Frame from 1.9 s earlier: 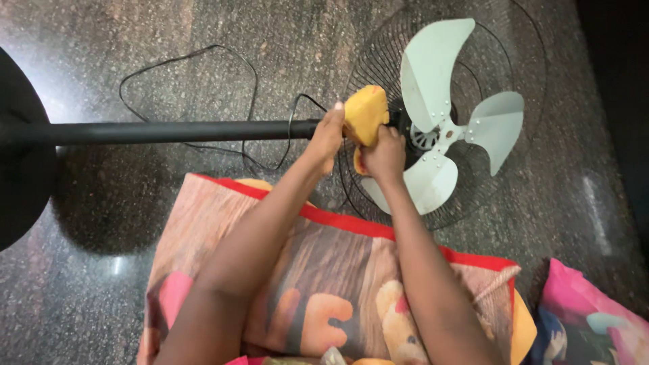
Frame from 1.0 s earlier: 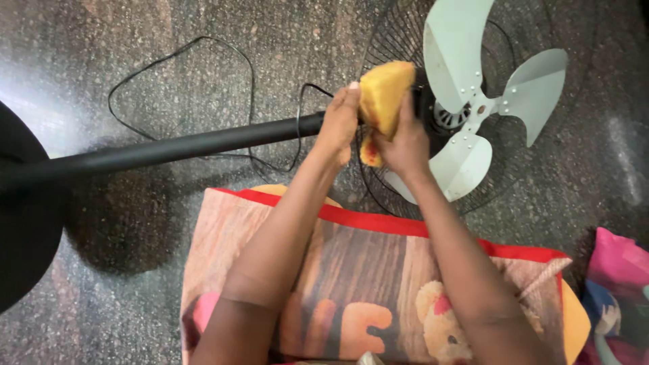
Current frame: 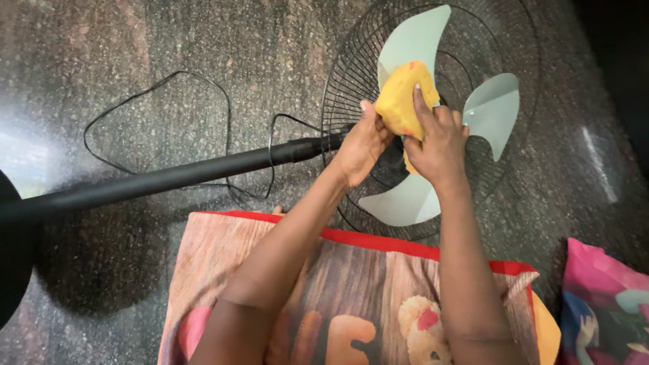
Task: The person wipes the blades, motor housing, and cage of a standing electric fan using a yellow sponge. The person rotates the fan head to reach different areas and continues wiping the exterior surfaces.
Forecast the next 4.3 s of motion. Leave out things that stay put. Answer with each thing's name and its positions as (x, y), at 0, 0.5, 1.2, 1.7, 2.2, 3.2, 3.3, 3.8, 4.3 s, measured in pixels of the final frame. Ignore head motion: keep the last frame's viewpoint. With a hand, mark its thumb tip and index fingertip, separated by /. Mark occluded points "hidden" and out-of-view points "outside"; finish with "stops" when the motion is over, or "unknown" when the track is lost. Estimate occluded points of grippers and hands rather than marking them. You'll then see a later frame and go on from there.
yellow sponge: (408, 103) (449, 144) (485, 131) (478, 151) (472, 130) (379, 96) (406, 84) (416, 88) (460, 92)
left hand: (363, 102)/(398, 98) (356, 99)/(390, 92) (403, 127)/(396, 120) (393, 175)/(376, 153) (394, 123)/(354, 83) (339, 83)/(365, 86) (340, 83)/(364, 84) (338, 83)/(364, 83) (334, 73)/(355, 72)
right hand: (407, 142)/(417, 89) (450, 153)/(451, 120) (480, 144)/(479, 116) (477, 155)/(486, 137) (467, 139)/(485, 112) (382, 133)/(389, 89) (408, 124)/(418, 83) (416, 123)/(428, 79) (437, 118)/(461, 76)

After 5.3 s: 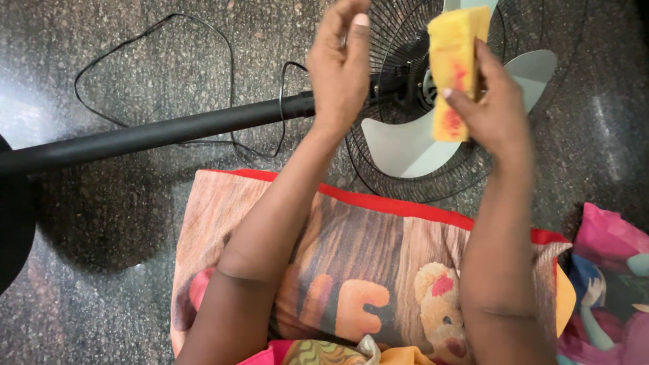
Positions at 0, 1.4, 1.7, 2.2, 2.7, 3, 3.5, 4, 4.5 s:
yellow sponge: (456, 71) (474, 137) (404, 139) (385, 129) (369, 127) (388, 111) (365, 110) (548, 57) outside
left hand: (362, 24)/(359, 4) (361, 42)/(348, 16) (359, 42)/(349, 17) (362, 44)/(353, 23) (361, 44)/(352, 21) (362, 43)/(349, 20) (355, 35)/(351, 23) (369, 56)/(358, 43) (329, 95)/(338, 113)
right hand: (452, 92)/(477, 35) (482, 145)/(470, 120) (402, 146)/(411, 120) (383, 129)/(397, 108) (371, 135)/(374, 112) (388, 124)/(392, 100) (371, 124)/(378, 83) (584, 67)/(568, 29) (473, 4)/outside

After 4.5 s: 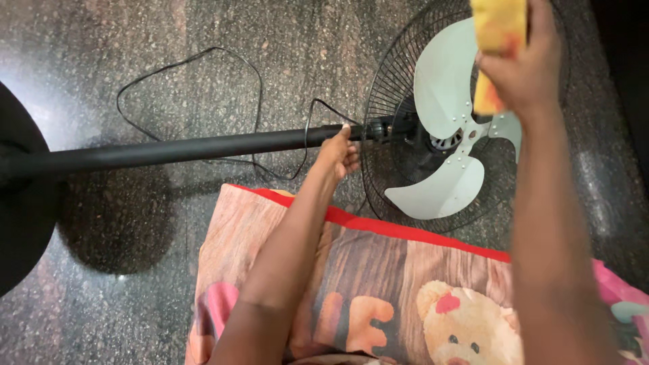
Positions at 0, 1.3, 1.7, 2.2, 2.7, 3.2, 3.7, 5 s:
yellow sponge: (497, 43) hidden (604, 204) (530, 355) outside outside (560, 258) (493, 237)
black standing fan: (350, 133) (357, 121) (365, 121) (372, 141) (380, 143) (376, 145) (375, 152) (384, 147)
left hand: (347, 125)/(353, 141) (299, 107)/(309, 114) (295, 106)/(303, 112) (296, 107)/(306, 115) (305, 108)/(315, 120) (298, 110)/(309, 120) (303, 109)/(313, 120) (313, 105)/(323, 115)

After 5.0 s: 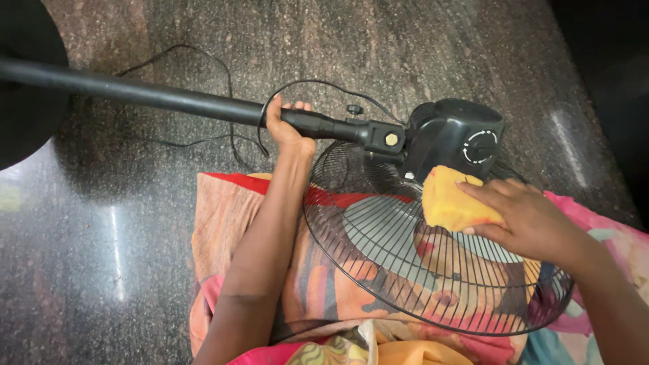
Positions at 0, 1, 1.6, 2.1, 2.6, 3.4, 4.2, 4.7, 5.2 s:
yellow sponge: (458, 203) (453, 205) (454, 205) (409, 194) (387, 215) (416, 204) (524, 209) (570, 195) (534, 174)
left hand: (274, 96)/(286, 105) (360, 113)/(350, 94) (390, 140)/(385, 117) (378, 134)/(389, 122) (377, 132)/(387, 120) (381, 139)/(386, 117) (500, 119)/(470, 101) (494, 119)/(468, 97) (492, 122)/(467, 98)
right hand: (470, 232)/(461, 179) (466, 226)/(452, 194) (468, 228)/(457, 195) (414, 215)/(416, 173) (391, 229)/(376, 185) (435, 245)/(420, 186) (531, 234)/(518, 187) (559, 222)/(546, 195) (539, 192)/(534, 163)

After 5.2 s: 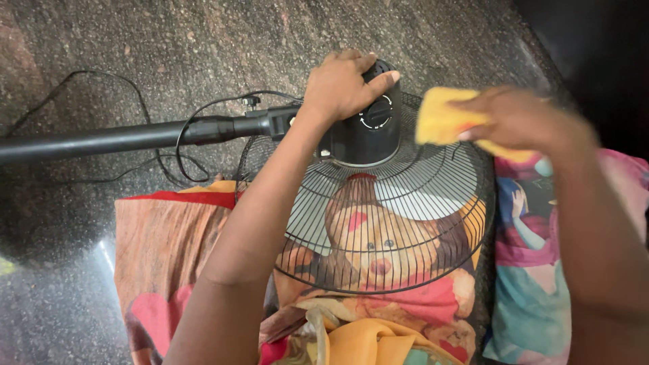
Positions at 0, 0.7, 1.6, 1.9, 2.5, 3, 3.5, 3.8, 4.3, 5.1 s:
yellow sponge: (458, 122) (436, 108) (480, 81) (491, 86) (403, 70) (366, 68) (403, 31) (432, 37) (416, 71) (442, 62)
left hand: (394, 79)/(370, 57) (393, 78)/(369, 55) (392, 76)/(368, 52) (392, 77)/(367, 52) (331, 53)/(333, 64) (321, 66)/(328, 72) (317, 64)/(325, 67) stops
right hand: (466, 140)/(458, 110) (450, 114)/(428, 101) (479, 94)/(458, 80) (485, 108)/(467, 87) (432, 97)/(421, 55) (390, 73)/(367, 54) (410, 63)/(389, 35) (427, 69)/(419, 33) (438, 102)/(442, 58) (451, 106)/(437, 73)

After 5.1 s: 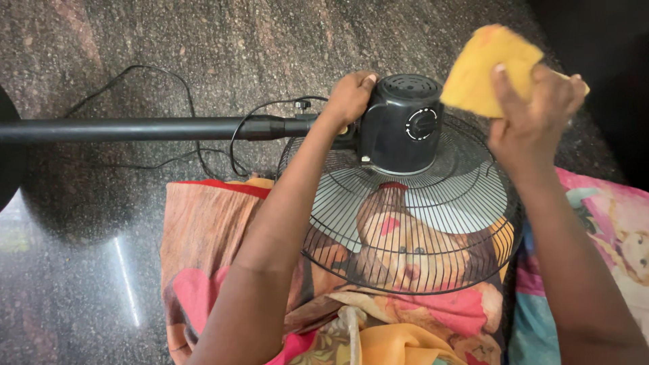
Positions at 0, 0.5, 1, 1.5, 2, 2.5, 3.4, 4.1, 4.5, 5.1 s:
yellow sponge: (494, 76) (485, 123) (466, 148) (420, 201) (398, 171) (389, 182) (398, 183) (338, 143) (363, 157) (300, 184)
left hand: (372, 75)/(377, 76) (374, 76)/(378, 75) (374, 76)/(377, 77) (374, 77)/(378, 78) (371, 74)/(376, 75) (328, 111)/(330, 104) (289, 127)/(292, 118) (291, 127)/(294, 120) (299, 132)/(295, 122) (307, 106)/(298, 120)
right hand: (498, 117)/(490, 85) (496, 147)/(479, 123) (464, 185)/(465, 148) (432, 217)/(424, 179) (407, 204)/(395, 166) (402, 201)/(389, 171) (406, 195)/(393, 163) (347, 169)/(342, 133) (370, 171)/(359, 140) (317, 205)/(300, 177)

